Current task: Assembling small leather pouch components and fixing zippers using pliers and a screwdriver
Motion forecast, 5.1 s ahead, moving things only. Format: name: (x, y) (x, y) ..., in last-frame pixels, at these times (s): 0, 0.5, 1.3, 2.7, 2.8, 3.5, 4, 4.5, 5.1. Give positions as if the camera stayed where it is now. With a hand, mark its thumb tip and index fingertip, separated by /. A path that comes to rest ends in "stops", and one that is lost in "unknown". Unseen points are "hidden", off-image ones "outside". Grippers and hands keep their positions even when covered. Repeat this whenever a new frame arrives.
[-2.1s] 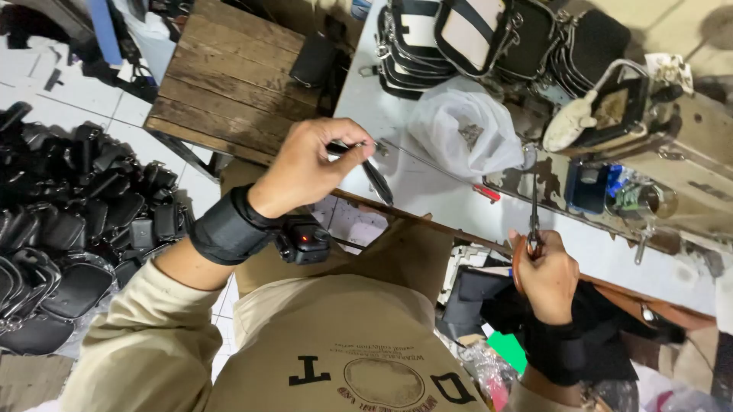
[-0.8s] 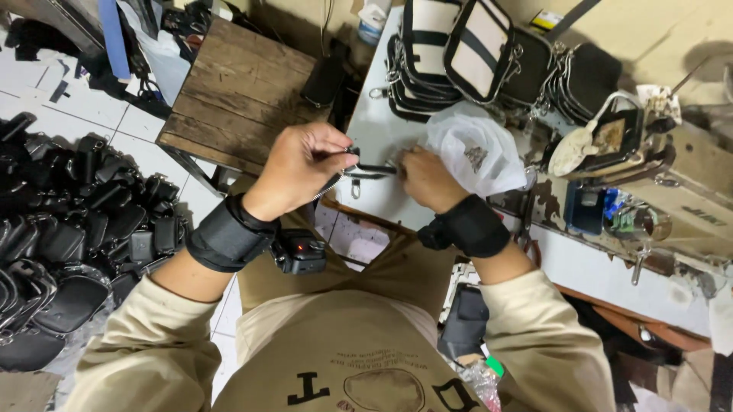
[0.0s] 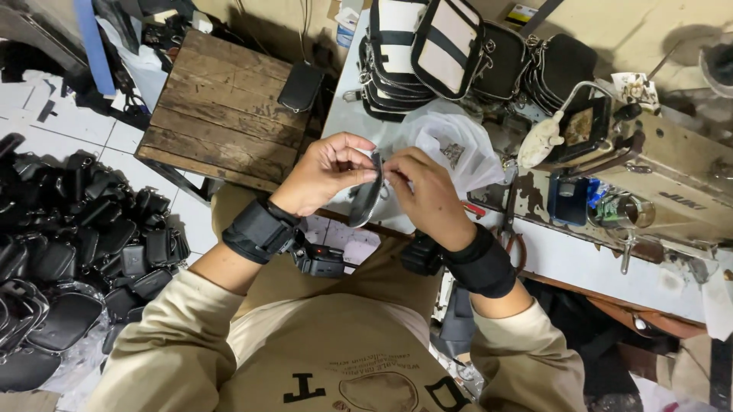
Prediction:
black leather zipper pouch: (366, 197) (363, 200) (360, 195) (356, 203) (356, 203) (349, 194) (350, 192) (352, 194) (357, 199)
small metal zipper slider: (384, 175) (372, 166) (367, 168) (355, 164) (356, 164) (361, 164) (367, 166) (369, 166) (373, 164)
left hand: (380, 179)/(376, 149) (383, 174)/(374, 157) (377, 163)/(370, 153) (371, 172)/(374, 160) (372, 173)/(376, 161) (364, 159)/(366, 158) (367, 162)/(367, 166) stops
right hand: (387, 173)/(386, 171) (386, 165)/(382, 160) (388, 164)/(386, 152) (375, 156)/(374, 148) (375, 157)/(374, 149) (380, 165)/(376, 152) (389, 169)/(379, 161) (390, 170)/(381, 162) (368, 178)/(379, 174)

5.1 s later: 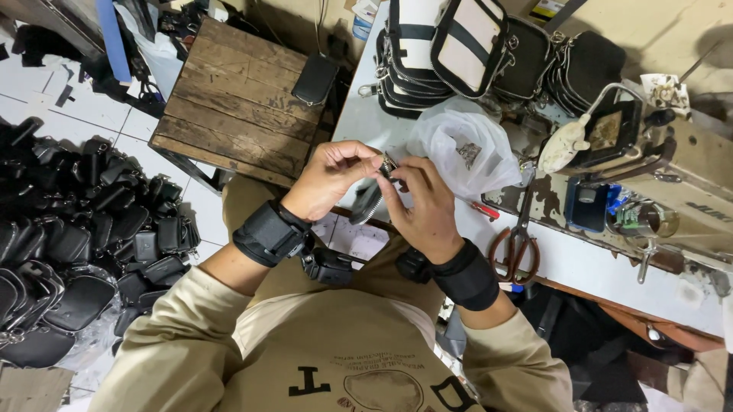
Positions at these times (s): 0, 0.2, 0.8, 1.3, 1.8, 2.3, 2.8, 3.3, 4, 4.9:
black leather zipper pouch: (369, 197) (377, 200) (385, 191) (385, 192) (387, 192) (387, 194) (387, 193) (386, 195) (366, 191) (358, 180)
red-handled screwdriver: (472, 204) (472, 204) (472, 204) (472, 204) (472, 204) (472, 204) (472, 204) (472, 204) (472, 204) (499, 200)
small metal zipper slider: (387, 167) (386, 166) (385, 172) (385, 172) hidden hidden hidden hidden (386, 161) (376, 154)
left hand: (383, 161)/(383, 163) (382, 161)/(384, 165) (393, 165)/(392, 170) (389, 164)/(390, 169) (389, 166)/(390, 169) (398, 170)/(393, 174) (400, 173)/(397, 173) (401, 166)/(398, 175) (381, 161)/(384, 164) (373, 148)/(374, 157)
right hand: (382, 176)/(393, 172) (386, 177)/(394, 179) (386, 174)/(389, 179) (386, 177)/(389, 181) (389, 175)/(388, 177) (389, 175)/(392, 181) (391, 173)/(393, 179) (392, 172)/(394, 177) (418, 180)/(420, 176) (430, 170)/(420, 162)

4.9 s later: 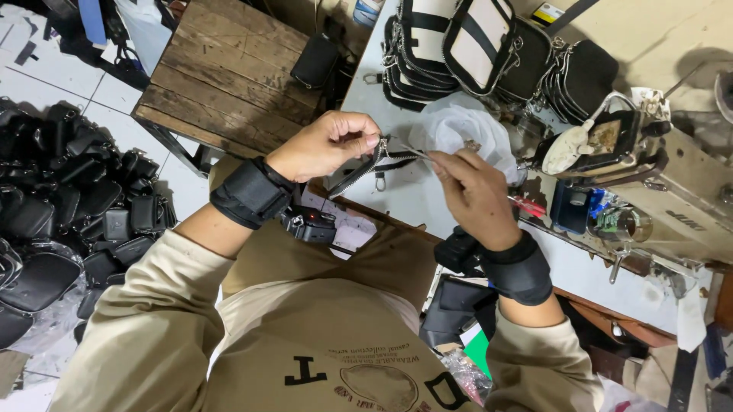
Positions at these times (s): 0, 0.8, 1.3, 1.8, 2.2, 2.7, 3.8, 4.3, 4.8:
black leather zipper pouch: (362, 171) (366, 188) (364, 192) (387, 155) (395, 163) (396, 163) (375, 157) (371, 162) (367, 162)
red-handled screwdriver: (511, 199) (538, 192) (533, 185) (538, 200) (541, 201) (531, 213) (509, 204) (501, 200) (482, 200)
small metal zipper slider: (383, 145) (390, 174) hidden hidden hidden hidden hidden hidden hidden
left hand: (379, 139)/(380, 148) (393, 157)/(389, 167) (395, 156)/(389, 169) (389, 100)/(378, 121) (397, 173)/(406, 143) (401, 183)/(396, 119) (371, 212)/(377, 114) (376, 208)/(385, 126) (370, 217)/(382, 121)
right hand: (435, 166)/(426, 157) (397, 167)/(414, 184) (386, 172)/(413, 183) (383, 183)/(417, 196) (394, 183)/(419, 188) (392, 195)/(411, 200) (375, 188)/(395, 191) (370, 189)/(389, 189) (365, 190)/(381, 186)

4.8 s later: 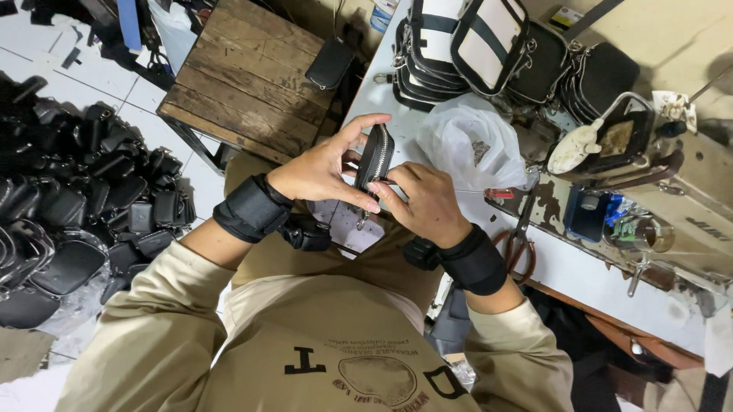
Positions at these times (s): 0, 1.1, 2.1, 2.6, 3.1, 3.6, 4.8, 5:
black leather zipper pouch: (374, 158) (372, 160) (392, 158) (372, 183) (362, 188) (368, 161) (363, 155) (368, 181)
red-handled screwdriver: (484, 192) (481, 189) (514, 193) (519, 192) (516, 193) hidden hidden (471, 227)
small metal zipper slider: hidden hidden hidden (401, 155) (396, 155) (382, 133) (369, 129) (387, 155)
left hand: (376, 212)/(390, 119) (378, 196)/(385, 120) (395, 198)/(389, 113) (396, 169)/(402, 151) (396, 158)/(395, 147) (382, 131)/(379, 124) (366, 122)/(364, 119) (386, 151)/(382, 143)
right hand: (373, 186)/(389, 183) (374, 178)/(389, 181) (394, 173)/(415, 187) (400, 163)/(417, 175) (398, 164)/(419, 175) (432, 164)/(424, 162) (406, 181)/(411, 177) (382, 181)/(397, 168)

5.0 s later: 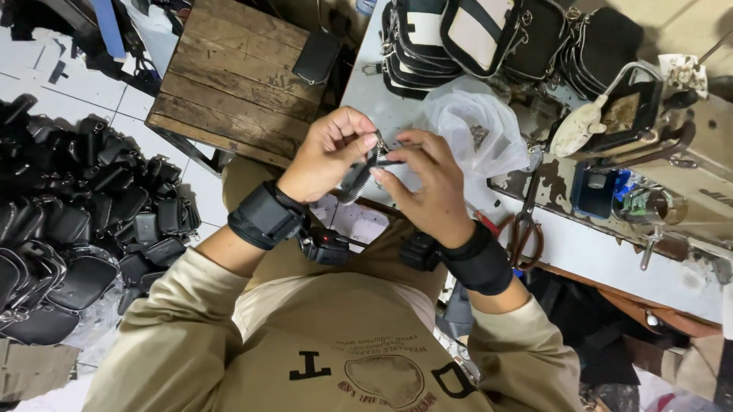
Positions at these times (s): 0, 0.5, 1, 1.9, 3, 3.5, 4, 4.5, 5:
black leather zipper pouch: (361, 172) (368, 182) (368, 184) (367, 181) (359, 173) (363, 174) (358, 181) (362, 185) (371, 188)
small metal zipper slider: (379, 142) (375, 143) (377, 152) (377, 147) (380, 153) (379, 153) (379, 156) stops
left hand: (377, 138)/(374, 130) (390, 151)/(384, 148) (379, 142)/(375, 143) (374, 139)/(375, 141) (372, 137)/(373, 151) (378, 142)/(375, 154) (377, 140)/(376, 158) (381, 148)/(381, 155) (382, 152)/(380, 157)
right hand: (375, 171)/(390, 156) (379, 160)/(383, 163) (379, 163)/(383, 166) (377, 162)/(380, 158) (395, 153)/(390, 151) (394, 157)/(388, 155) (374, 166)/(387, 165) (381, 165)/(385, 169) (381, 164)/(384, 170)

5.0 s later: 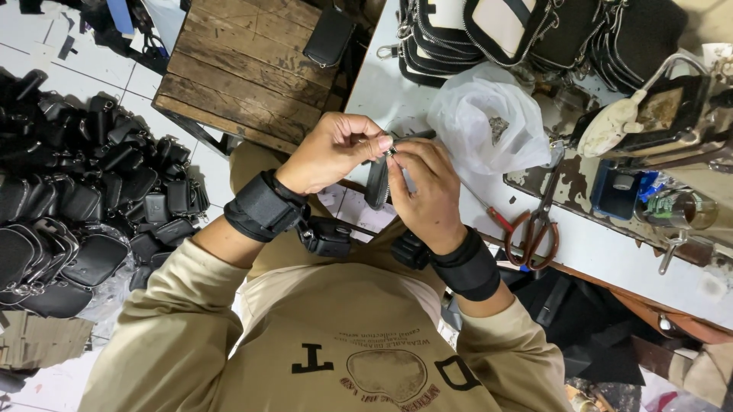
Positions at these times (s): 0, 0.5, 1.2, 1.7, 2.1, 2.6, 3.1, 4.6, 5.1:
black leather zipper pouch: (379, 179) (380, 177) (379, 179) (381, 179) (380, 179) (381, 178) (387, 175) (361, 144) (356, 147)
red-handled screwdriver: (488, 208) (488, 208) (488, 208) (488, 208) (488, 208) (488, 208) (488, 208) hidden (516, 170)
small metal zipper slider: (391, 149) hidden hidden (394, 150) (391, 151) (390, 148) (388, 142) (373, 116) (374, 124)
left hand: (392, 141)/(390, 147) (397, 149)/(394, 145) (396, 156)/(392, 156) (400, 142)/(398, 146) (397, 138)/(394, 146) (391, 133)/(389, 146) (398, 160)/(399, 148) (373, 107)/(375, 111) (371, 113)/(373, 122)
right hand: (391, 154)/(394, 161) (389, 153)/(393, 158) (392, 154)/(396, 163) (391, 155)/(394, 161) (389, 155)/(393, 162) (391, 156)/(396, 161) (391, 151)/(395, 155) (451, 149)/(448, 140) (417, 135)/(408, 130)

